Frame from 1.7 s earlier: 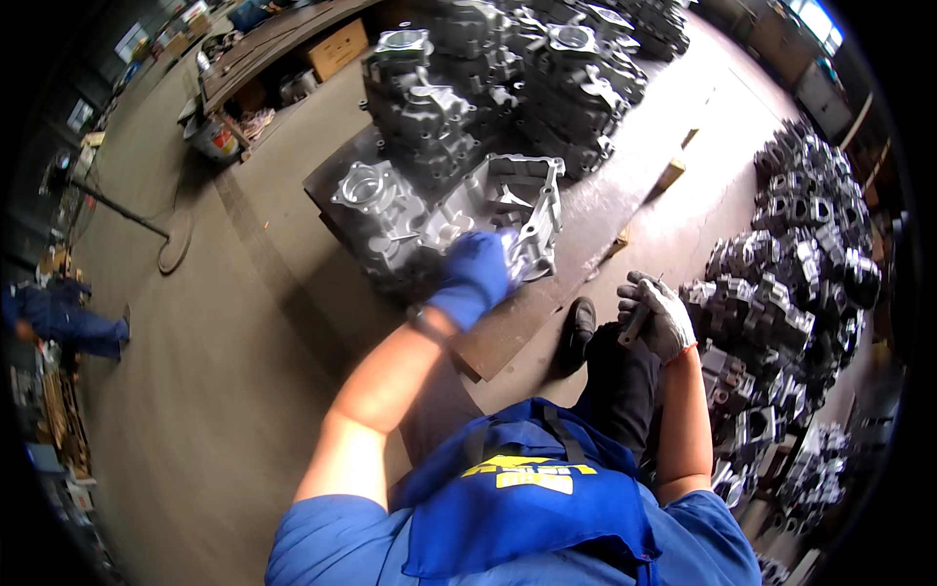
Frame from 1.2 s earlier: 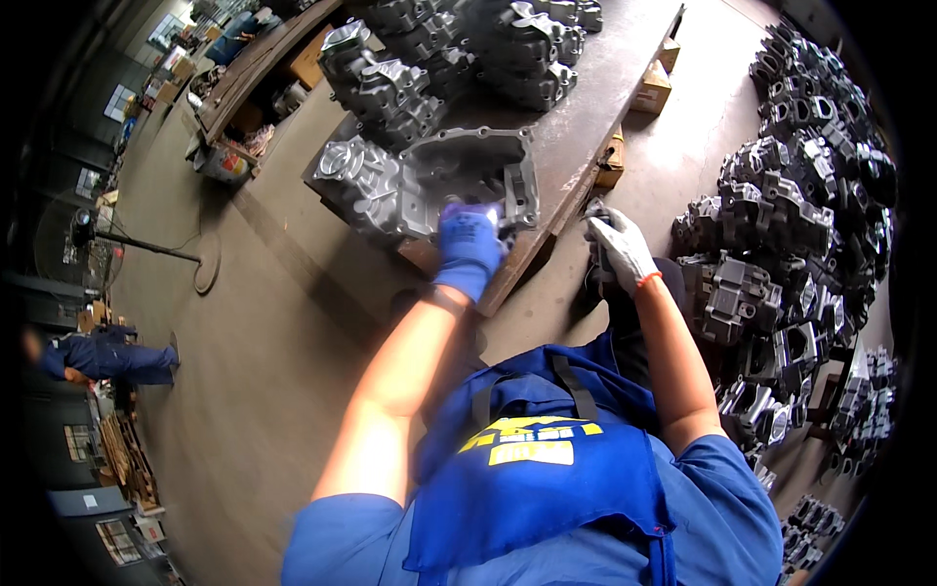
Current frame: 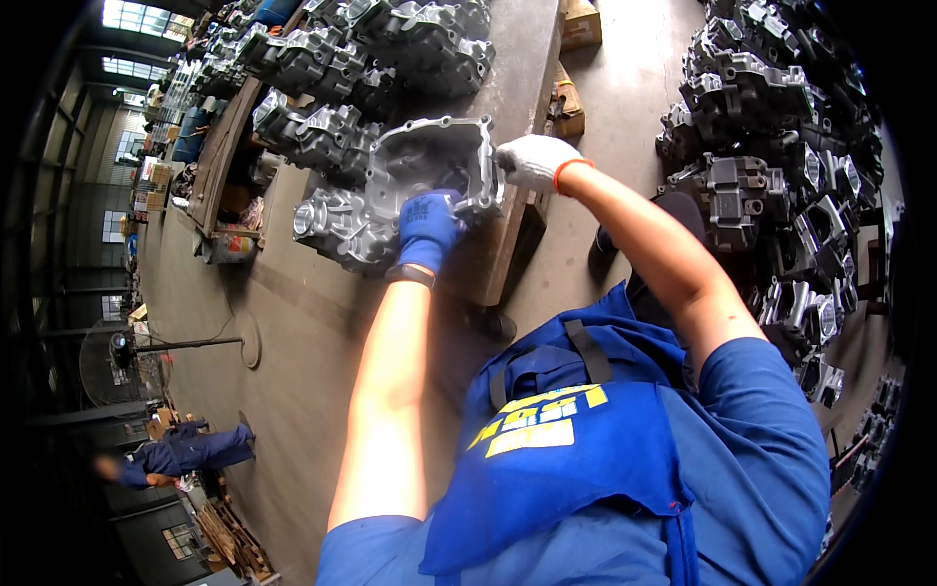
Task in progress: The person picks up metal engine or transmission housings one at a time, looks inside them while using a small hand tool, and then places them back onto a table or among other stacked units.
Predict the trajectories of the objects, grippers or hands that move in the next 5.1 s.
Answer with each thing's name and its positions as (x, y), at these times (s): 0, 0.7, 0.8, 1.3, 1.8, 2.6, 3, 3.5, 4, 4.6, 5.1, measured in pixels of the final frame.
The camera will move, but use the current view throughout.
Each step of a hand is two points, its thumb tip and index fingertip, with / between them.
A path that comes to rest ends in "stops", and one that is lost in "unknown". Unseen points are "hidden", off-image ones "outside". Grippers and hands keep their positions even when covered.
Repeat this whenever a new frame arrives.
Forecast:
small blue-handled deburring tool: (504, 158) (516, 174) (536, 167) (487, 127) (471, 119) (489, 169) (495, 179) (544, 159) (500, 131) (503, 147) (497, 148)
left hand: (460, 217)/(458, 206) (482, 188)/(469, 168) (464, 168)/(454, 146) (450, 203)/(444, 228) (447, 205)/(440, 230) (443, 202)/(440, 226) (447, 192)/(442, 212) (442, 186)/(433, 191) (456, 186)/(446, 210) stops
right hand: (511, 170)/(507, 165) (513, 197)/(517, 181) (527, 184)/(535, 171) (487, 134)/(489, 123) (475, 125)/(478, 124) (501, 174)/(499, 170) (504, 186)/(503, 181) (545, 165)/(543, 156) (507, 133)/(508, 131) (510, 148)/(503, 144) (509, 150)/(503, 148)

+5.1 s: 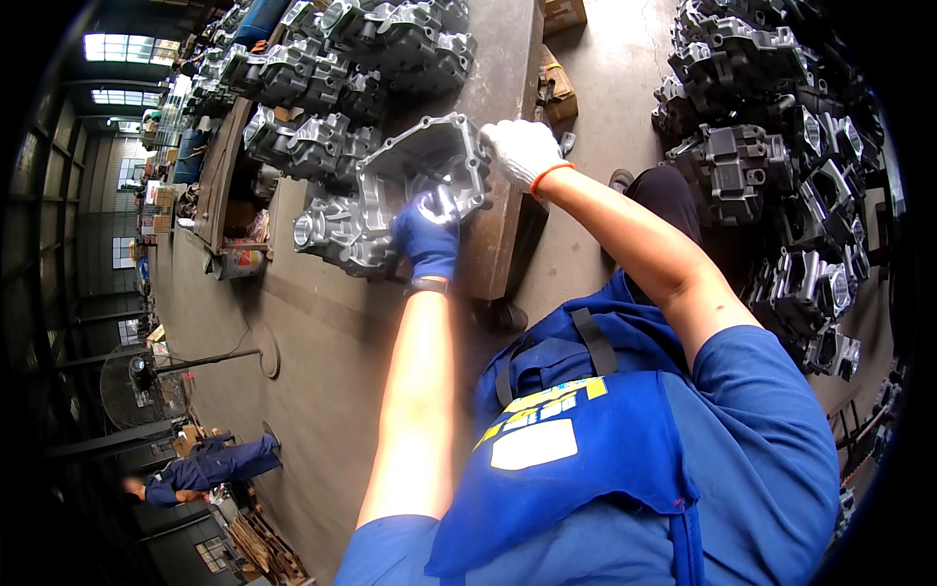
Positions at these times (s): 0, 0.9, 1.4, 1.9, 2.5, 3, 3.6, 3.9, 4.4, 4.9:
silver cast metal housing: (422, 173) (414, 178) (412, 177) (411, 178) (409, 178) (410, 180) (432, 202) (643, 225) (727, 262) (686, 287)
small blue-handled deburring tool: (485, 144) (492, 124) (466, 109) (467, 128) (468, 181) (491, 216) (572, 170) hidden hidden hidden
left hand: (443, 186)/(439, 211) (432, 202)/(430, 222) (427, 197)/(429, 221) (427, 193)/(429, 216) (424, 187)/(429, 212) (431, 194)/(429, 205) (370, 201)/(367, 179) (507, 213)/(479, 150) (501, 179)/(515, 165) (396, 293)/(410, 280)
right hand: (496, 144)/(491, 143) (492, 133)/(491, 125) (473, 106)/(474, 108) (475, 124)/(477, 126) (470, 189)/(480, 182) (494, 229)/(490, 218) (569, 204)/(572, 173) (702, 280)/(690, 224) (718, 273)/(721, 265) (696, 281)/(703, 280)

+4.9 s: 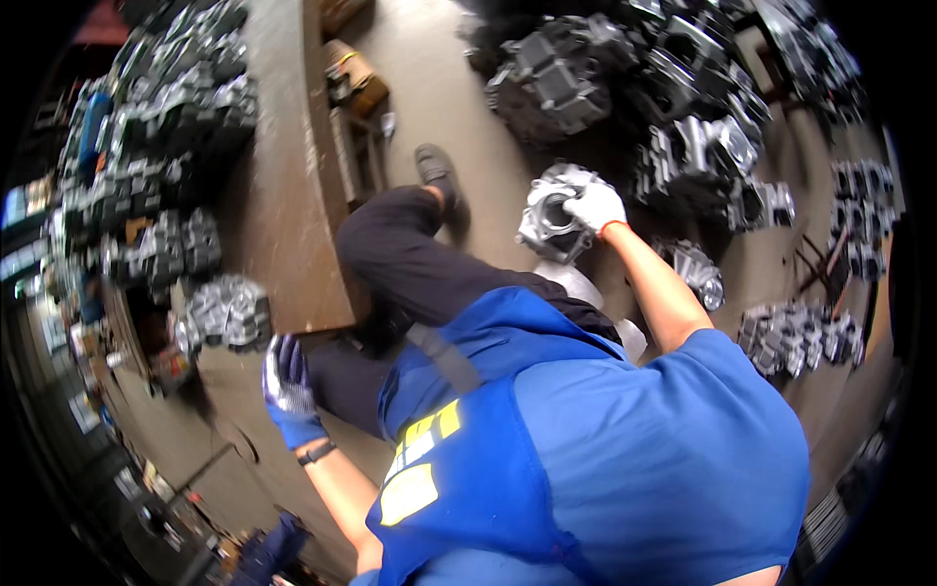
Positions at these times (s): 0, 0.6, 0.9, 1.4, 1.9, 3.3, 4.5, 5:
silver cast metal housing: (558, 214) (586, 195) (576, 201) (576, 201) (576, 201) (576, 201) (576, 201) hidden
silver cast metal housing: (224, 314) (221, 313) (229, 301) (276, 246) (260, 235) (253, 275) stops
small blue-handled deburring tool: hidden hidden (518, 92) (301, 244) (234, 317) (269, 212) (292, 234) (262, 209)
left hand: (266, 356)/(275, 336) (211, 323)/(186, 329) (207, 315)/(188, 322) (227, 294)/(229, 287) (236, 312)/(237, 290) (293, 297)/(282, 300) (284, 270)/(264, 265) (265, 306)/(284, 322)
right hand: (568, 203)/(577, 197) (610, 182)/(612, 181) (499, 110)/(490, 89) (262, 267)/(261, 254) (204, 313)/(215, 290) (274, 214)/(284, 206) (296, 257)/(297, 236) (264, 214)/(268, 200)

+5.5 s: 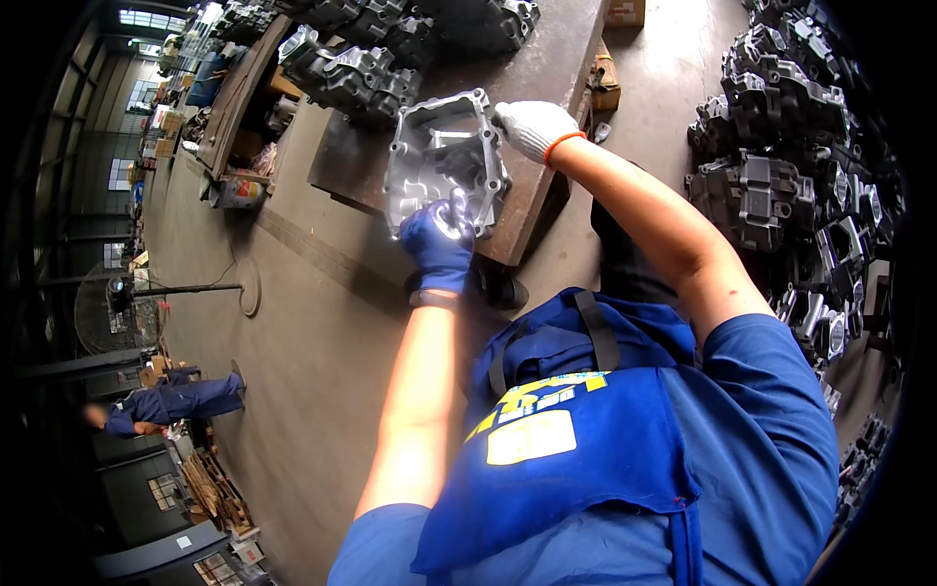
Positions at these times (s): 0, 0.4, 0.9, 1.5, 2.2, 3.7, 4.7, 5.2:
small blue-handled deburring tool: (498, 119) (502, 146) (510, 179) (577, 142) (523, 131) (538, 119) (503, 129) (496, 176)
left hand: (457, 191)/(456, 219) (457, 191)/(455, 213) (459, 184)/(455, 203) (432, 157)/(434, 156) (462, 163)/(461, 186) (459, 169)/(455, 188) (456, 165)/(455, 186) (455, 163)/(454, 184)
right hand: (505, 122)/(506, 124) (509, 150)/(513, 149) (518, 186)/(521, 183) (570, 151)/(576, 139) (534, 137)/(536, 132) (537, 124)/(535, 113) (512, 132)/(516, 127) (501, 178)/(508, 177)

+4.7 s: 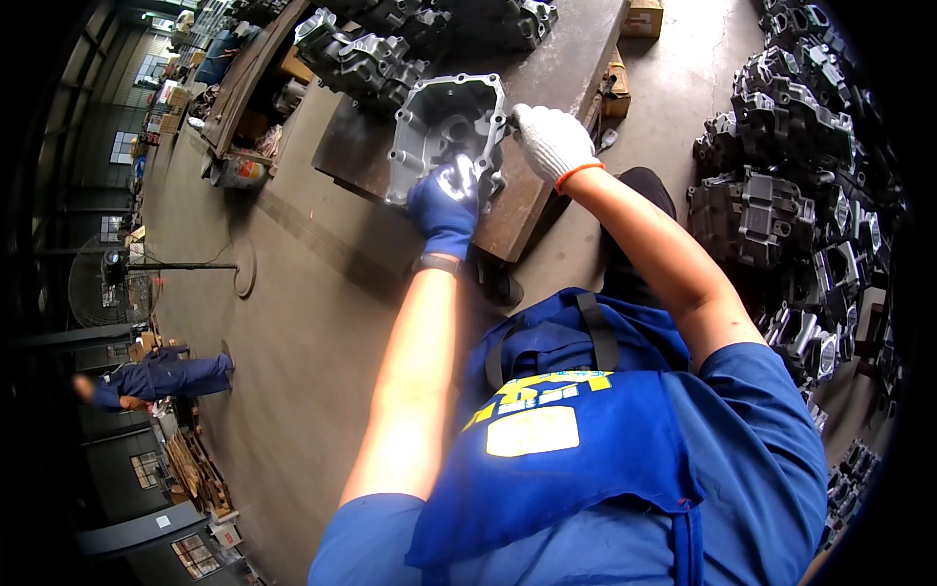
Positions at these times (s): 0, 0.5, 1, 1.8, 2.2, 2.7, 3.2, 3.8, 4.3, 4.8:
silver cast metal housing: (448, 141) (448, 138) (448, 138) (455, 144) (746, 246) (727, 314) (717, 305) (729, 309) (729, 304) (719, 307)
small blue-handled deburring tool: (514, 125) (504, 169) (497, 217) hidden hidden (716, 355) hidden hidden (731, 343) hidden
left hand: (465, 155)/(461, 176) (464, 153)/(460, 175) (470, 158)/(460, 177) (403, 210)/(371, 169) (671, 203)/(682, 191) (500, 169)/(507, 168) (479, 164)/(490, 162) (463, 165)/(473, 162) (416, 171)/(430, 172) (450, 172)/(459, 172)
right hand: (522, 127)/(527, 124) (508, 172)/(515, 172) (505, 227)/(511, 221) (638, 197)/(610, 167) (803, 289)/(784, 289) (733, 312)/(733, 309) (730, 313)/(725, 325) (710, 318)/(708, 325) (740, 303)/(735, 313) (749, 246)/(756, 246)

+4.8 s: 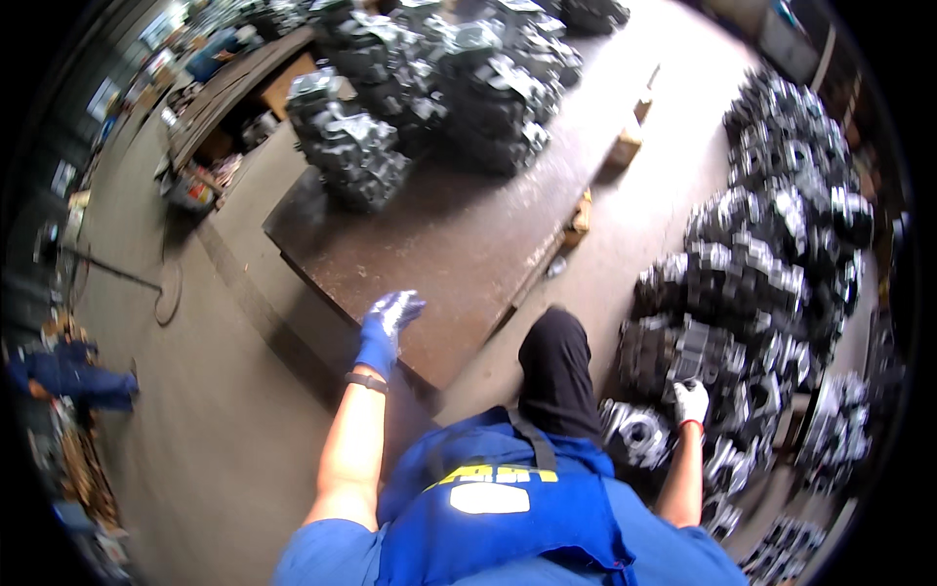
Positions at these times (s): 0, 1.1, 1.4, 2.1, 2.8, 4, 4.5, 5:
silver cast metal housing: (337, 129) (334, 128) (339, 128) (339, 170) (442, 263) (403, 271) stops
silver cast metal housing: (370, 177) (350, 182) (355, 182) (382, 218) stops
small blue-handled deburring tool: hidden (364, 202) (369, 204) (425, 258) (399, 263) (489, 268) (483, 269) (479, 293)
left hand: (402, 294)/(410, 294) (323, 114)/(298, 82) (338, 110)/(323, 92) (288, 152)/(280, 140) (367, 285)/(363, 259) (412, 325)/(404, 313) stops
right hand: (672, 384)/(680, 383) (357, 177)/(357, 180) (363, 175)/(362, 175) (414, 202)/(399, 193) (390, 266)/(399, 269) (493, 272)/(497, 270) (488, 274)/(492, 279) (480, 304)/(482, 301)

